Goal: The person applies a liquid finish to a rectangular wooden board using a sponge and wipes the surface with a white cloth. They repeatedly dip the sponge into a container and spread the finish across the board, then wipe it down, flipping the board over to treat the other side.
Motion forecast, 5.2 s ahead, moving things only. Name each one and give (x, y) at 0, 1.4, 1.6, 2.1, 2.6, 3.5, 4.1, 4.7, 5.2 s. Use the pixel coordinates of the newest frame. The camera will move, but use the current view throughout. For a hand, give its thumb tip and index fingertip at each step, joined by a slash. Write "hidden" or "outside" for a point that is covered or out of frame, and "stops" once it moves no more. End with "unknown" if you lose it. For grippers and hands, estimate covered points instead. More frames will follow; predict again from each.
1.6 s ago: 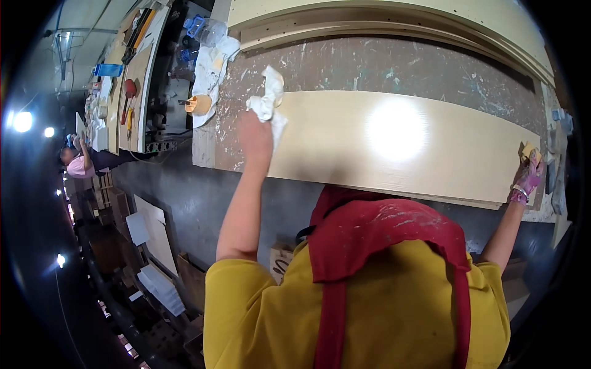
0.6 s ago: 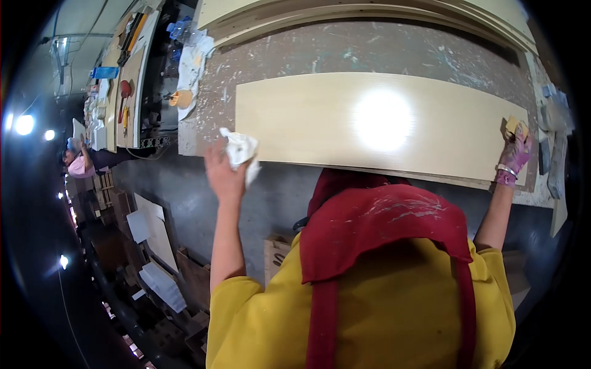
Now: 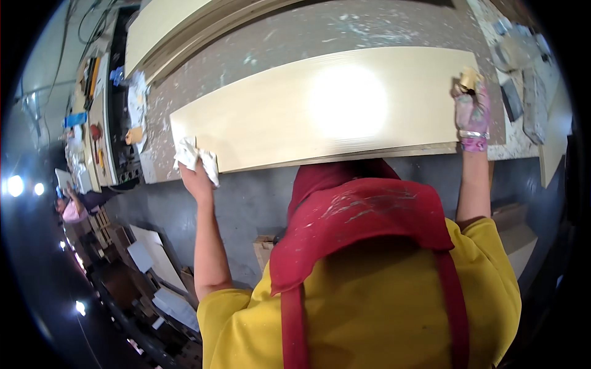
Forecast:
long pale wooden board: (328, 106) (328, 106) (327, 117) (351, 133) (341, 119) (329, 103) (324, 94) (327, 90) (319, 87)
white wiping cloth: (194, 158) (303, 92) (181, 138) (180, 130) (122, 146) (135, 150) (147, 143) (150, 143) (223, 108)
yellow sponge: (469, 79) (505, 132) (495, 86) (501, 72) (536, 103) (535, 90) (487, 35) (478, 36) (472, 28)
left hand: (197, 159)/(185, 151) (306, 82)/(304, 63) (171, 125)/(158, 121) (167, 119)/(176, 121) (111, 131)/(117, 122) (126, 147)/(132, 139) (135, 141)/(130, 134) (138, 140)/(125, 134) (219, 109)/(209, 83)
right hand: (479, 84)/(471, 72) (513, 139)/(512, 125) (505, 91)/(501, 80) (509, 77)/(502, 66) (537, 116)/(534, 96) (549, 109)/(544, 89) (501, 29)/(495, 18) (493, 29)/(479, 14) (481, 19)/(468, 6)

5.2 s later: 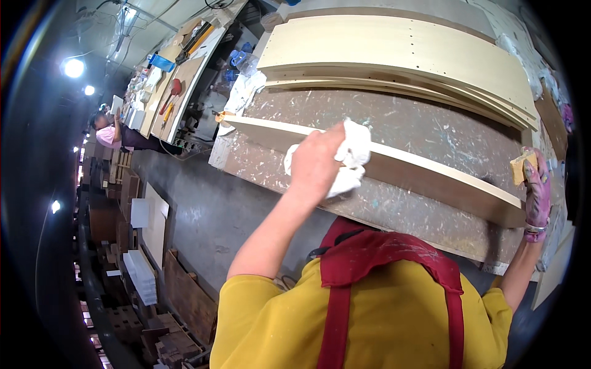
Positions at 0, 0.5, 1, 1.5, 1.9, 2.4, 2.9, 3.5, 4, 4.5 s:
long pale wooden board: (388, 166) (403, 175) (424, 174) (382, 162) (448, 174) (450, 176) (426, 166) (392, 182) (399, 183) (399, 183)
white wiping cloth: (349, 155) (280, 138) (426, 162) (493, 203) (407, 167) (454, 198) (350, 162) (344, 224) (379, 192) (386, 186)
yellow sponge: (522, 167) (521, 169) (515, 156) (522, 158) (562, 188) (554, 197) (550, 180) (514, 219) (516, 184) (512, 180)
left hand: (345, 154)/(349, 131) (271, 132)/(272, 124) (416, 187)/(426, 160) (481, 196)/(503, 184) (392, 163)/(416, 150) (442, 190)/(467, 175) (341, 156)/(353, 145) (343, 211)/(359, 201) (370, 177)/(380, 169) (390, 175)/(393, 164)

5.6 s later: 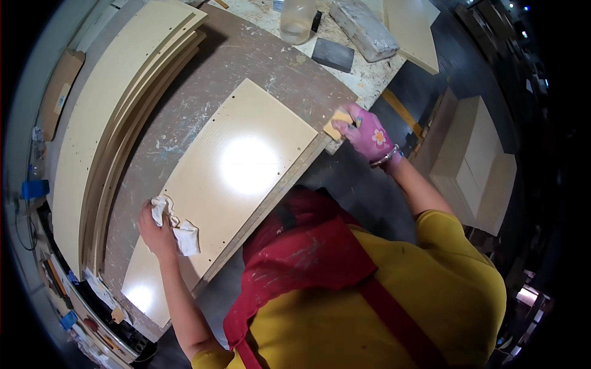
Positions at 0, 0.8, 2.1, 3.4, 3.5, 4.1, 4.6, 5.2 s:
white wiping cloth: (177, 227) (180, 227) (144, 278) (149, 279) (150, 287) (144, 276) (146, 273) (169, 290)
yellow sponge: (337, 125) (330, 145) (265, 213) (187, 300) (194, 293) (194, 297) (167, 337) (125, 310)
left hand: (162, 215)/(153, 206) (168, 213)/(157, 207) (144, 280)/(134, 273) (143, 277)/(135, 269) (143, 284)/(131, 272) (140, 288)/(132, 278) (142, 285)/(134, 272) (180, 297)/(160, 288)
right hand: (334, 123)/(339, 113) (327, 149)/(333, 137) (259, 220)/(265, 206) (193, 300)/(189, 294) (193, 296)/(193, 288) (191, 299)/(194, 290) (173, 343)/(167, 338) (126, 316)/(116, 301)

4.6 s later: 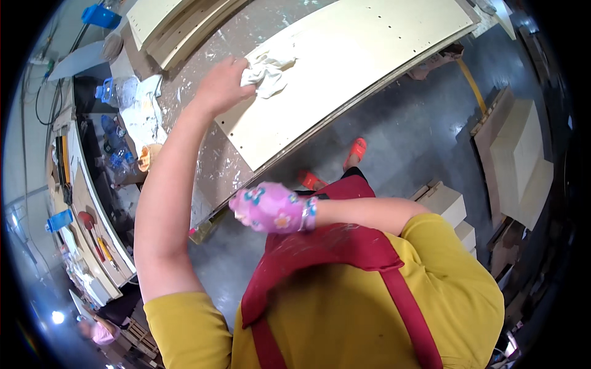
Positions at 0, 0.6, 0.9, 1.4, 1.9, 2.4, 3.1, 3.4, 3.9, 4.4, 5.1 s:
white wiping cloth: (269, 72) (337, 68) (328, 93) (340, 75) (328, 63) (313, 78) (311, 83) (311, 85) (311, 85) (304, 90) (331, 34)
yellow sponge: (236, 205) (267, 34) (231, 177) (245, 181) (201, 114) (192, 105) (205, 82) (228, 64) (301, 13) outside outside
left hand: (249, 90)/(244, 71) (342, 91)/(322, 64) (338, 93)/(317, 72) (342, 82)/(315, 62) (336, 89)/(312, 63) (315, 105)/(296, 85) (316, 108)/(297, 88) (315, 110)/(295, 87) (314, 117)/(294, 92) (304, 121)/(287, 99) (339, 56)/(324, 42)
right hand: (244, 219)/(236, 207) (268, 37)/(251, 22) (241, 170)/(226, 179) (249, 171)/(247, 181) (205, 112)/(194, 122) (202, 105)/(185, 112) (204, 87)/(199, 78) (229, 68)/(227, 60) (299, 10)/(304, 6) outside outside

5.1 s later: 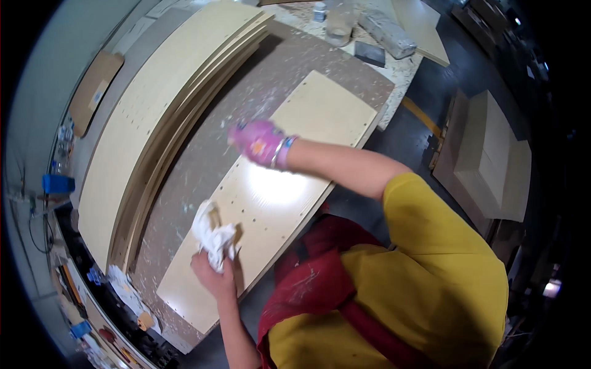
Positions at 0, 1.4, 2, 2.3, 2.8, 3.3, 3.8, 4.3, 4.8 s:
white wiping cloth: (214, 235) (225, 204) (224, 204) (225, 204) (274, 157) (181, 253) (202, 265) (200, 273) (175, 255)
yellow sponge: (235, 140) (309, 60) (313, 63) (318, 59) (320, 96) (328, 90) (168, 240) (125, 284) (125, 289)
left hand: (225, 257)/(210, 249) (231, 230)/(218, 222) (230, 231)/(217, 222) (231, 229)/(218, 221) (289, 186)/(275, 171) (194, 268)/(182, 267) (220, 281)/(200, 274) (219, 281)/(200, 275) (221, 278)/(187, 261)
right hand: (238, 137)/(240, 135) (311, 65)/(310, 59) (313, 67)/(310, 57) (314, 63)/(313, 54) (331, 90)/(322, 85) (337, 84)/(329, 79) (167, 228)/(167, 219) (131, 282)/(123, 268) (191, 272)/(184, 240)

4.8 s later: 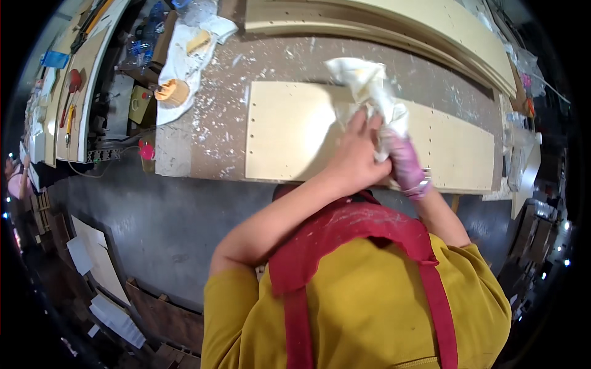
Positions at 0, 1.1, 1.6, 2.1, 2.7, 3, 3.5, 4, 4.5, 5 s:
white wiping cloth: (371, 92) (371, 97) (421, 115) (442, 111) (492, 125) (493, 120) (479, 147) (464, 170) (478, 210) (473, 203)
left hand: (387, 157)/(377, 110) (270, 123)/(277, 109) (343, 141)/(352, 126) (341, 142)/(349, 124) (432, 157)/(443, 143) (441, 164)/(447, 151) (440, 161)/(448, 148) (440, 159)/(447, 147) (452, 152)/(458, 145) (459, 199)/(458, 199)
right hand: (384, 123)/(386, 96) (353, 124)/(367, 95) (411, 129)/(415, 121) (442, 117)/(439, 116) (490, 132)/(488, 131) (490, 133)/(491, 132) (473, 161)/(475, 155) (462, 182)/(461, 179) (483, 213)/(481, 207) (489, 219)/(488, 209)

